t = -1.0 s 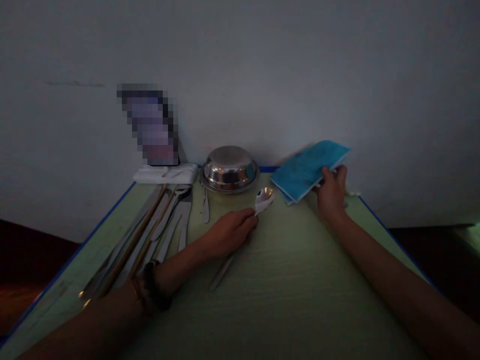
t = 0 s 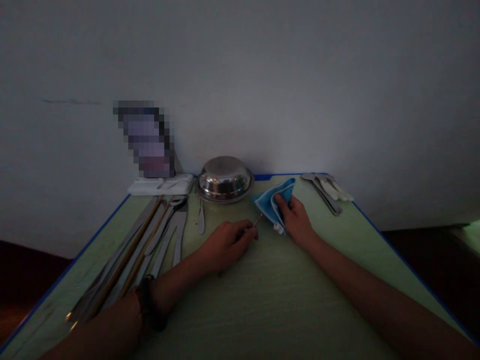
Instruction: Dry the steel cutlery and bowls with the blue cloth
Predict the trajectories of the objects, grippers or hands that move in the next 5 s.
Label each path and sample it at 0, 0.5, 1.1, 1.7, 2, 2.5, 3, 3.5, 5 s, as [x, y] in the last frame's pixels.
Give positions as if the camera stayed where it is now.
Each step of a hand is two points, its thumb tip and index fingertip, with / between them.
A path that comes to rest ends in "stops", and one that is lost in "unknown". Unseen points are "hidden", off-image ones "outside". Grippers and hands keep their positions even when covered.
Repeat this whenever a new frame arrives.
blue cloth: [273, 202] [274, 202] [279, 199] [279, 197] [290, 193] [283, 194] [281, 197] [278, 200] [280, 208]
long steel spoon: [253, 227] [255, 223] [259, 218] [254, 214] [255, 212] [256, 217] [255, 223] [255, 220] [251, 198]
left hand: [256, 230]/[256, 242] [258, 233]/[254, 245] [255, 228]/[256, 240] [252, 221]/[252, 233] [250, 221]/[251, 233] [253, 223]/[252, 237] [255, 228]/[251, 242] [251, 224]/[250, 240] [212, 193]/[237, 196]
right hand: [276, 197]/[275, 207] [275, 196]/[274, 199] [279, 195]/[277, 196] [288, 188]/[282, 193] [301, 184]/[297, 187] [288, 188]/[291, 178] [283, 191]/[290, 181] [288, 189]/[283, 193] [280, 203]/[276, 194]

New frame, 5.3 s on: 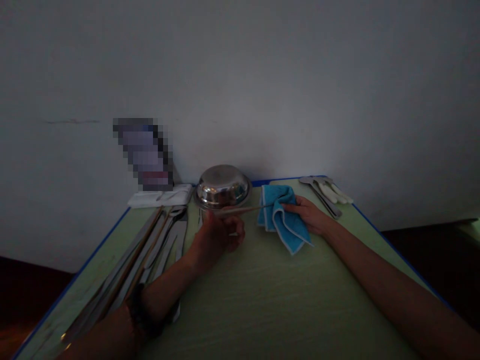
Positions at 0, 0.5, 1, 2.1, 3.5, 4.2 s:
blue cloth: [283, 215] [283, 212] [280, 207] [275, 206] stops
long steel spoon: [253, 209] [255, 212] [255, 224] [256, 231] stops
left hand: [211, 207]/[239, 216] [216, 219]/[236, 237] [242, 229]/[248, 250] [254, 241]/[240, 261] stops
right hand: [281, 206]/[277, 202] [283, 206]/[279, 201] [286, 193]/[282, 197] [282, 192]/[279, 191] [279, 195]/[277, 193] [279, 195]/[276, 193]

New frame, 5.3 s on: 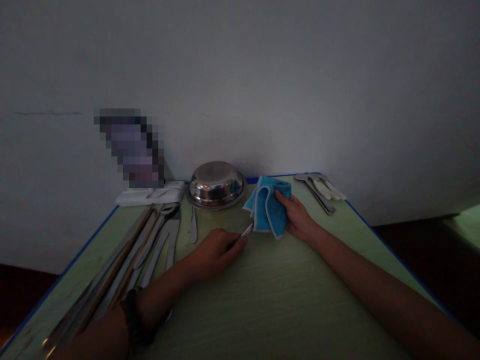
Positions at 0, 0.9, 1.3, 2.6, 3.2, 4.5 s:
blue cloth: [268, 205] [250, 213] [262, 202] [259, 206] [262, 203] [267, 201]
long steel spoon: [249, 228] [253, 216] [251, 220] [257, 232] [261, 225] [256, 225]
left hand: [248, 241]/[233, 260] [239, 240]/[238, 251] [246, 234]/[237, 255] [187, 201]/[179, 203] [250, 244]/[246, 247] [248, 248]/[247, 249]
right hand: [274, 192]/[271, 191] [261, 200]/[258, 198] [274, 188]/[269, 189] [268, 191]/[265, 192] [275, 189]/[271, 187] [280, 185]/[272, 190]

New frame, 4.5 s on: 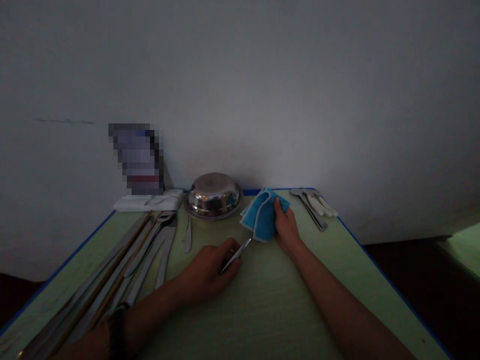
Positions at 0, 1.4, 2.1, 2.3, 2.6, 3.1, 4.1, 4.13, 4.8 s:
blue cloth: [263, 214] [261, 212] [272, 209] [272, 208] [271, 208] [262, 212] [264, 214] [263, 214] [260, 217]
long steel spoon: [251, 238] [248, 232] [267, 239] [264, 234] [259, 227] [249, 224] [250, 231] stops
left hand: [241, 261]/[240, 262] [239, 248]/[241, 251] [238, 259]/[241, 253] [244, 265]/[249, 253] [239, 252]/[245, 238] [230, 240]/[231, 254] [238, 251]/[236, 260] [237, 250]/[235, 260] [240, 253]/[236, 256]
right hand: [275, 200]/[268, 203] [274, 199]/[268, 199] [281, 198]/[277, 199] [283, 199]/[280, 198] [281, 201]/[278, 198] [274, 201]/[272, 198] [272, 202]/[270, 200] stops

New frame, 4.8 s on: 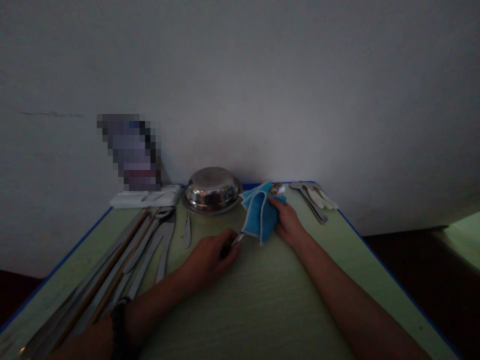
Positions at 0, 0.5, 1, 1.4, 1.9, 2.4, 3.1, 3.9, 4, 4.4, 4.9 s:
left hand: [240, 247]/[236, 251] [238, 260]/[231, 266] [239, 261]/[234, 266] [239, 261]/[233, 266] [239, 262]/[233, 267] [239, 262]/[233, 268] [239, 262]/[234, 267] [239, 262]/[233, 267] [239, 262]/[233, 268] [240, 262]/[235, 267] [239, 251]/[233, 261]

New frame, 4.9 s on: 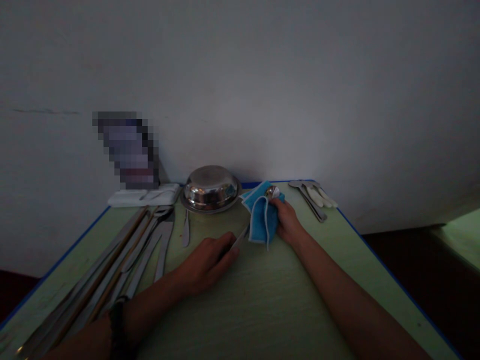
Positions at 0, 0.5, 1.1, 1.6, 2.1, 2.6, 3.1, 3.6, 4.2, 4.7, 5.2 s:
blue cloth: [263, 212] [263, 207] [262, 206] [261, 210] [266, 202] [263, 207] [264, 204] [268, 201] [261, 210] [257, 209] [261, 223]
long steel spoon: [247, 227] [245, 225] [246, 224] [246, 228] [249, 229] [248, 226] [244, 217] [251, 217] [239, 215] [245, 220] [259, 209]
left hand: [239, 250]/[232, 260] [231, 246]/[226, 258] [228, 245]/[226, 258] [230, 247]/[229, 259] [230, 251]/[228, 265] [228, 248]/[227, 264] [225, 229]/[222, 250] [231, 230]/[227, 248] [205, 214]/[209, 244] [231, 228]/[229, 248] [217, 214]/[222, 217]
right hand: [267, 199]/[267, 195] [269, 196]/[274, 191] [282, 189]/[270, 191] [269, 194]/[268, 192] [288, 189]/[276, 193] [269, 194]/[267, 193] [272, 193]/[269, 193] [279, 190]/[275, 191] [265, 202]/[265, 196] [265, 196]/[259, 198] [251, 201]/[254, 218]

